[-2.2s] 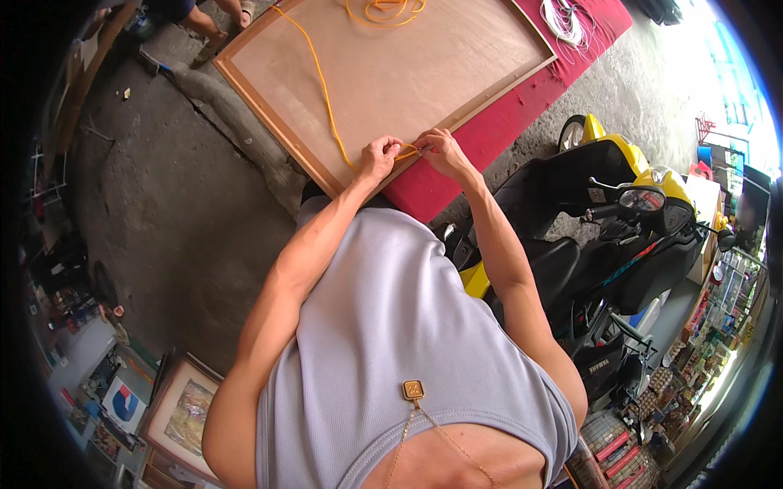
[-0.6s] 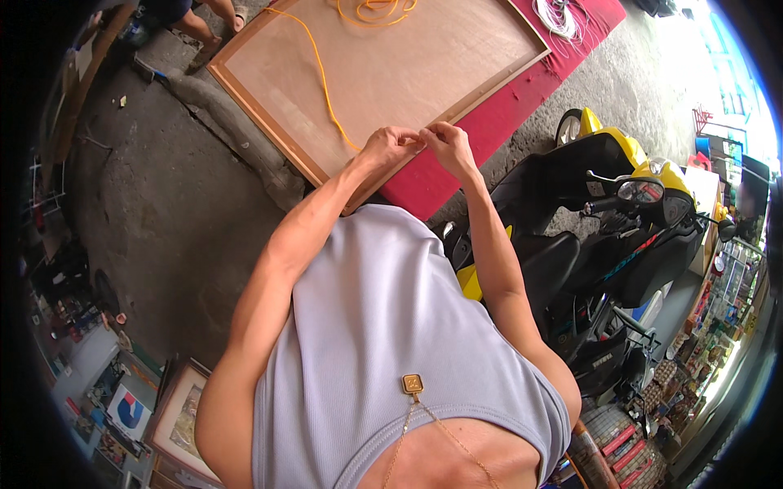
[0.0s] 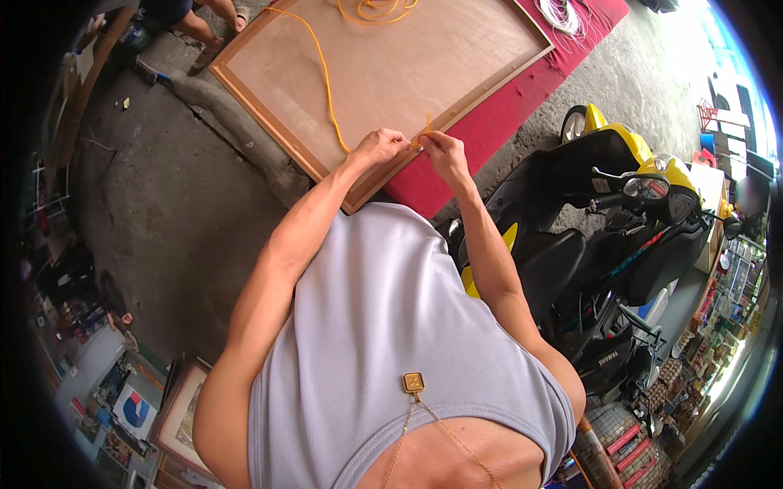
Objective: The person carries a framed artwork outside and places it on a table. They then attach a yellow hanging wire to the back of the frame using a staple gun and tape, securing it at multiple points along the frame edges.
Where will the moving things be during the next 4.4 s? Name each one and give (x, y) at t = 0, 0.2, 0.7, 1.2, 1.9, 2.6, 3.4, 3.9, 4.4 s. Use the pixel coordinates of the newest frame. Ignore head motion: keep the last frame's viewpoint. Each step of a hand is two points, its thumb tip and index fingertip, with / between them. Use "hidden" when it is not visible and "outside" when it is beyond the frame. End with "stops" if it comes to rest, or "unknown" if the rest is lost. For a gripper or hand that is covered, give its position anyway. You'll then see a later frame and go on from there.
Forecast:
yellow hanging cord length: (345, 148) (342, 149) (339, 145) (338, 142) (340, 140) (351, 134) (354, 122) (344, 130) (335, 140)
left hand: (407, 143)/(405, 146) (407, 146)/(404, 151) (410, 145)/(406, 149) (405, 145)/(403, 148) (406, 147)/(404, 148) (411, 143)/(410, 143) (407, 141)/(408, 138) (402, 134)/(405, 127) (397, 153)/(392, 150)

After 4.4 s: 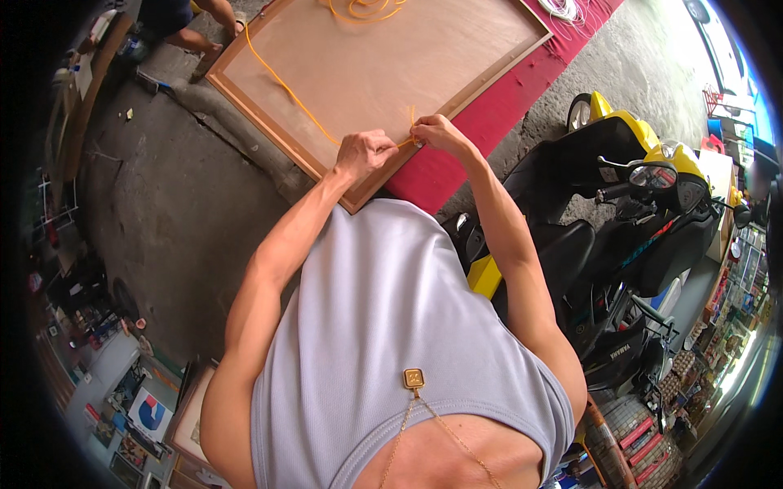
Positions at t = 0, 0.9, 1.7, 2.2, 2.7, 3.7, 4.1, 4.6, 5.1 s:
yellow hanging cord length: (334, 141) (348, 116) (351, 122) (350, 131) (344, 122) (380, 109) (357, 98) (351, 109) (364, 99)
left hand: (396, 150)/(392, 147) (400, 138)/(398, 137) (403, 136)/(404, 133) (405, 133)/(402, 130) (402, 134)/(401, 129) (412, 134)/(400, 135) (406, 111)/(401, 113) (403, 129)/(399, 130) (410, 134)/(409, 134)

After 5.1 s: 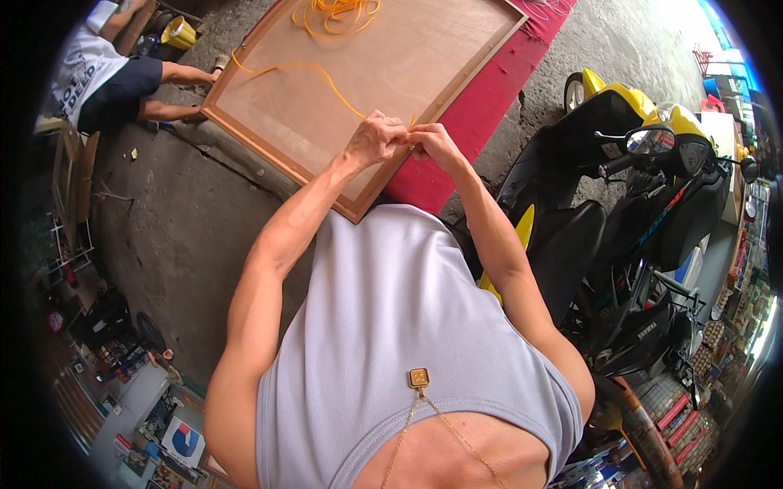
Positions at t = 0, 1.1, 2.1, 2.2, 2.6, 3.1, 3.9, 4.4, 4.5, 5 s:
yellow hanging cord length: (354, 110) (333, 121) (328, 140) (327, 144) (357, 156) (306, 146) (287, 145) (285, 142) stops
left hand: (402, 138)/(402, 138) (392, 137)/(390, 136) (384, 139)/(385, 137) (382, 143)/(383, 140) (341, 158)/(340, 158) (242, 84)/(242, 83) (254, 48)/(257, 45) (260, 51)/(262, 48) stops
right hand: (409, 135)/(403, 138) (402, 136)/(396, 127) (393, 141)/(391, 136) (392, 146)/(389, 139) (380, 162)/(381, 153) (297, 180)/(313, 150) (286, 170)/(290, 149) (284, 169)/(290, 150) (284, 170)/(291, 150) (276, 155)/(292, 141)

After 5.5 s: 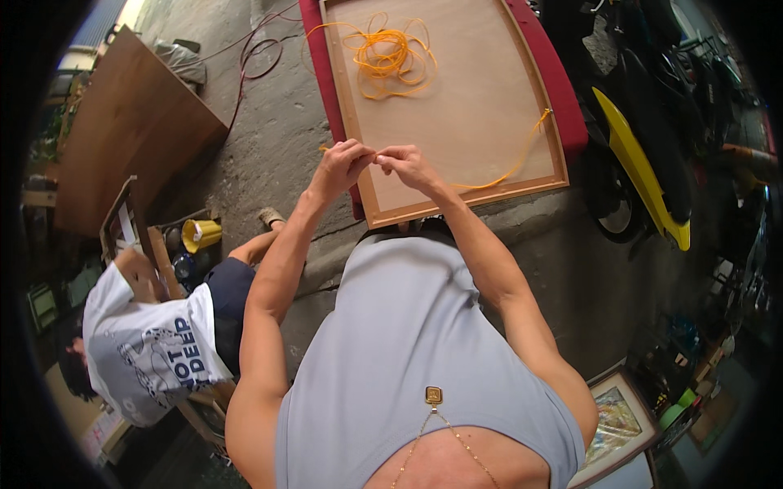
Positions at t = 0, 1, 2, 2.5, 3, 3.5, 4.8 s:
yellow hanging cord length: (477, 187) (478, 155) (544, 128) (543, 159) (536, 149) (528, 130) (499, 128)
bundle of yellow cord: (387, 55) (387, 55) (387, 55) (387, 55) (387, 55) (396, 54) (404, 60)
yellow and black utility knife: hidden outside outside outside outside (405, 49) (492, 182)
left hand: (368, 156)/(369, 149) (314, 120)/(315, 125) (348, 32)/(349, 36) (354, 56)/(358, 62) (363, 47)/(364, 53) (385, 32)/(386, 38) (406, 86)/(398, 83)
right hand: (381, 156)/(376, 161) (319, 127)/(322, 120) outside outside outside (417, 54)/(426, 57) (486, 185)/(495, 189)

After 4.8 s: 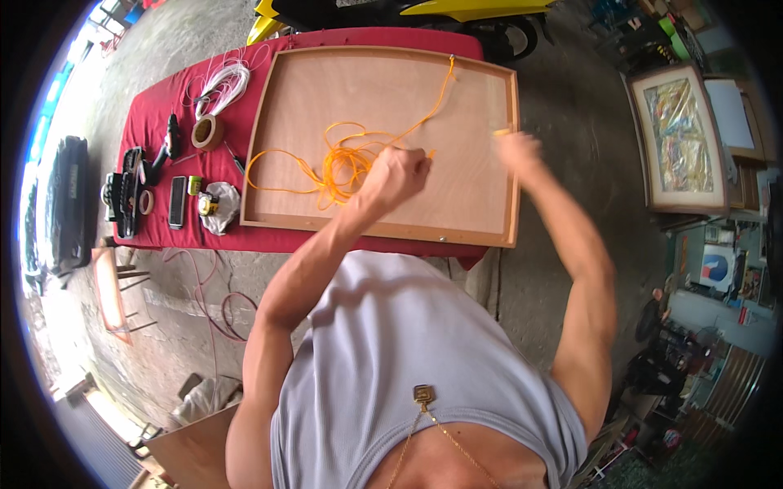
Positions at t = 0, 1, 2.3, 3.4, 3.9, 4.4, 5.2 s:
yellow hanging cord length: (433, 112) (432, 142) (432, 142) (392, 152) (386, 141) (402, 140) (393, 142)
bundle of yellow cord: (347, 169) (173, 108) stops
yellow and black utility knife: (503, 134) (460, 158) (261, 175) (227, 172) stops
left hand: (419, 167)/(407, 174) (218, 132)/(211, 121) (202, 216)/(186, 212) (356, 204)/(354, 195) (410, 221)/(409, 221) (512, 318)/(507, 304) (506, 322)/(500, 307)
right hand: (500, 141)/(503, 135) (452, 150)/(450, 149) (264, 176)/(268, 168) (395, 236)/(396, 235) (424, 209)/(426, 207) (469, 213)/(469, 211) (457, 219)/(446, 210)

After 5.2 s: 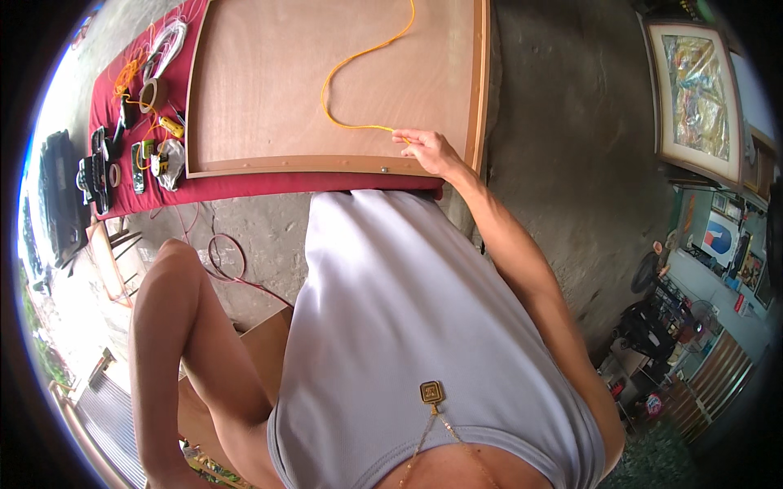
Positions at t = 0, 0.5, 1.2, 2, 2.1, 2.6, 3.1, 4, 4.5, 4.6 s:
yellow hanging cord length: (345, 62) (347, 57) (367, 57) (477, 89) (475, 88) (474, 84) (475, 75) (482, 73) (449, 66) (452, 59)
left hand: (343, 329)/(351, 301) (302, 355)/(322, 329) (374, 162)/(374, 152) (383, 171)/(387, 165) (382, 172)/(384, 164) (381, 167)/(381, 166) (383, 167)/(382, 163) (378, 172)/(375, 167) (368, 144)/(371, 152) (377, 152)/(375, 151)
right hand: (409, 146)/(397, 135) (404, 164)/(393, 137) (415, 143)/(409, 127) (414, 159)/(409, 155) (414, 158)/(409, 156) (409, 156)/(406, 156) (400, 158)/(395, 156) (391, 164)/(385, 164) (418, 117)/(417, 117) (435, 92)/(436, 88)

